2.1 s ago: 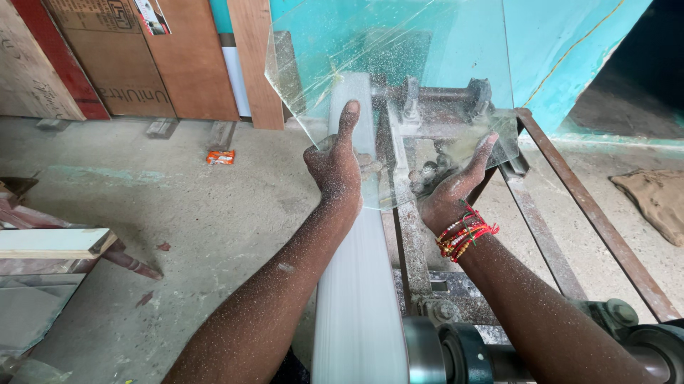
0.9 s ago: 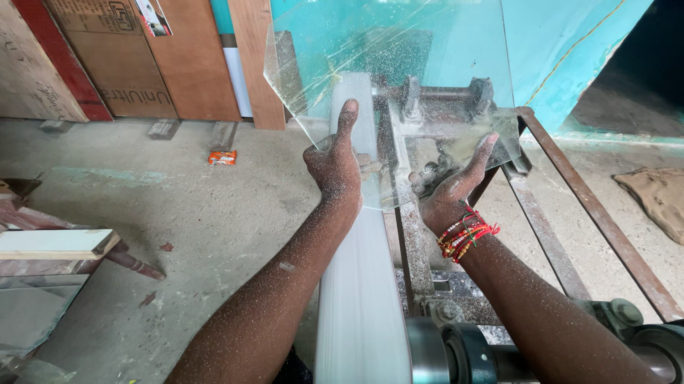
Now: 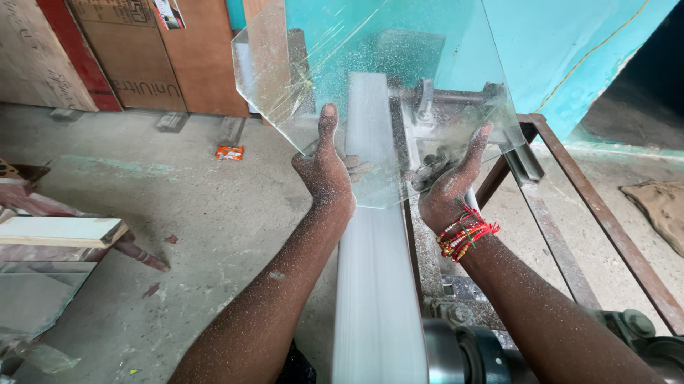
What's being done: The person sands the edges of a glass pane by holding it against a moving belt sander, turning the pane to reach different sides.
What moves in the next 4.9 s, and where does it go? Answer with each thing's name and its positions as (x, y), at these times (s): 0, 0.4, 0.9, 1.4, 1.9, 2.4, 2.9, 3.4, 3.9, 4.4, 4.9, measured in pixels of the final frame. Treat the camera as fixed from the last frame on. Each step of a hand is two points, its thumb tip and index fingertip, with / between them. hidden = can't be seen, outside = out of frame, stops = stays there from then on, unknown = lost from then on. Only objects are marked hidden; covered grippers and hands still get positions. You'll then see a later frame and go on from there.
clear glass pane with cut corners: (376, 83) (363, 85) (356, 87) (350, 86) (377, 81) (448, 83) (450, 86) (442, 88) (444, 89) (442, 89) (435, 89)
left hand: (331, 110)/(324, 134) (310, 115)/(315, 145) (299, 125)/(309, 155) (295, 124)/(307, 153) (329, 106)/(314, 146) (381, 106)/(358, 139) (396, 119)/(370, 139) (389, 118)/(362, 142) (388, 119)/(360, 146) (386, 119)/(360, 145) (382, 122)/(359, 142)
right hand: (488, 133)/(456, 143) (474, 123)/(434, 139) (465, 119)/(430, 144) (462, 122)/(433, 138) (491, 117)/(487, 115) (465, 132)/(471, 143) (465, 129)/(469, 138) (460, 128)/(464, 129) (460, 130)/(464, 134) (460, 128)/(461, 146) (456, 128)/(458, 141)

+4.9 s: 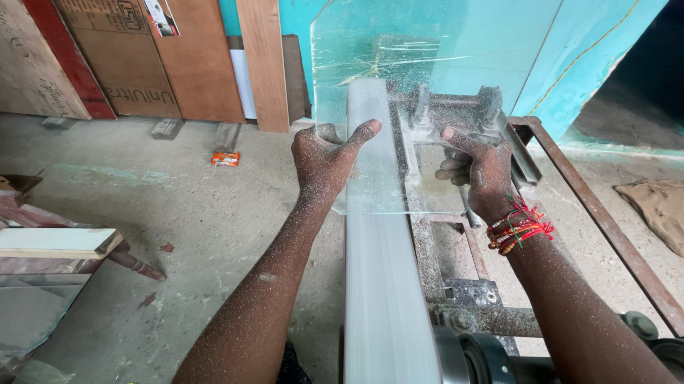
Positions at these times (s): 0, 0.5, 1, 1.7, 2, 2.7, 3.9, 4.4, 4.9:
clear glass pane with cut corners: (427, 95) (432, 94) (434, 94) (435, 95) (435, 95) (443, 93) (447, 96) (446, 97) (414, 97)
left hand: (375, 128)/(353, 149) (377, 127)/(355, 151) (380, 127)/(354, 153) (381, 126)/(354, 154) (381, 126)/(355, 153) (386, 128)/(361, 154) (391, 129)/(366, 153) (392, 128)/(368, 149) (366, 126)/(339, 152)
right hand: (449, 133)/(451, 146) (450, 133)/(454, 147) (452, 134)/(456, 152) (453, 133)/(457, 153) (453, 133)/(459, 156) (461, 136)/(466, 145) (463, 136)/(472, 154) (464, 138)/(469, 158) (443, 139)/(448, 150)

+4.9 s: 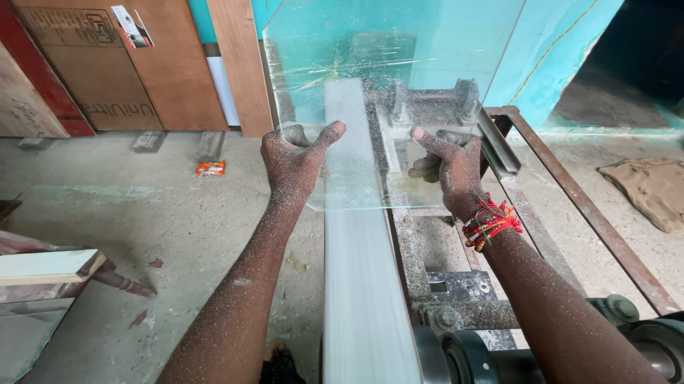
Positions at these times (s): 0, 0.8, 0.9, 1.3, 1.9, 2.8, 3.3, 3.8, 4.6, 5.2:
clear glass pane with cut corners: (385, 94) (353, 94) (352, 95) (335, 96) (321, 97) stops
left hand: (339, 126)/(314, 154) (314, 126)/(296, 149) (314, 125)/(297, 146) (302, 124)/(285, 145) (289, 128)/(267, 131) (282, 127)/(261, 146) (280, 127)/(263, 131) (286, 125)/(255, 115) (286, 124)/(265, 139) (285, 125)/(263, 135)
right hand: (417, 134)/(424, 145) (389, 133)/(402, 148) (388, 133)/(403, 149) (378, 128)/(406, 140) (367, 130)/(393, 143) (361, 128)/(380, 140) (360, 128)/(385, 139) (365, 129)/(399, 136) (363, 126)/(396, 137) (364, 127)/(378, 141)

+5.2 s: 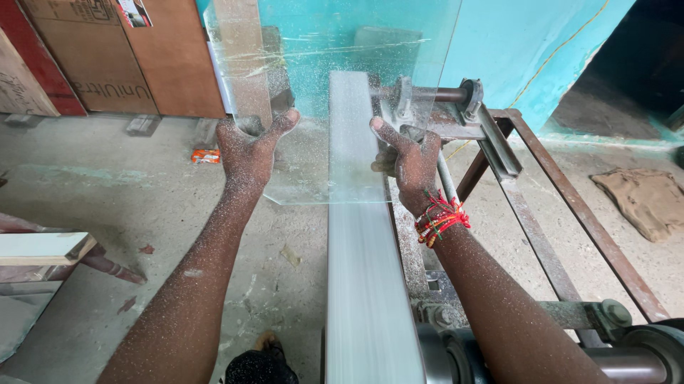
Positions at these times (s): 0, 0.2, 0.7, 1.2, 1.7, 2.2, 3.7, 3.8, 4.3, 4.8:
clear glass pane with cut corners: (330, 90) (330, 90) (331, 91) (332, 90) (330, 91) (329, 91) (335, 90) (334, 90) (310, 90) (290, 91)
left hand: (295, 117)/(271, 127) (295, 118)/(270, 132) (295, 118)/(272, 125) (295, 116)/(268, 124) (293, 117)/(268, 132) (293, 117)/(270, 126) (303, 112)/(274, 98) (300, 112)/(272, 102) (274, 114)/(234, 124) (260, 117)/(245, 140)
right hand: (377, 122)/(389, 137) (377, 123)/(390, 140) (377, 124)/(402, 136) (381, 123)/(405, 132) (378, 123)/(404, 133) (377, 123)/(391, 138) (383, 120)/(417, 135) (383, 120)/(411, 137) (364, 127)/(375, 146) (352, 126)/(364, 145)

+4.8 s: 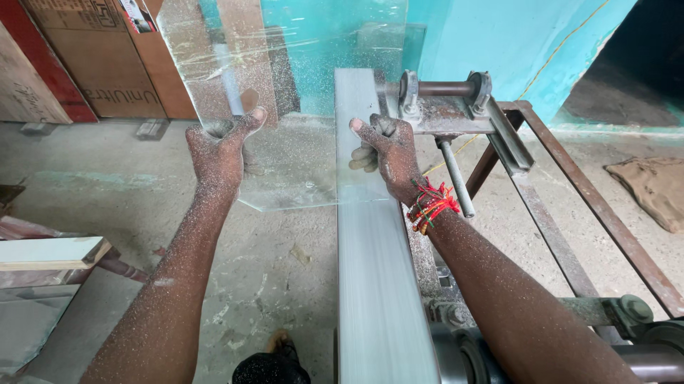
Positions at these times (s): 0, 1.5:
left hand: (262, 118)/(247, 141) (261, 106)/(222, 117)
right hand: (355, 124)/(367, 144) (372, 120)/(372, 145)

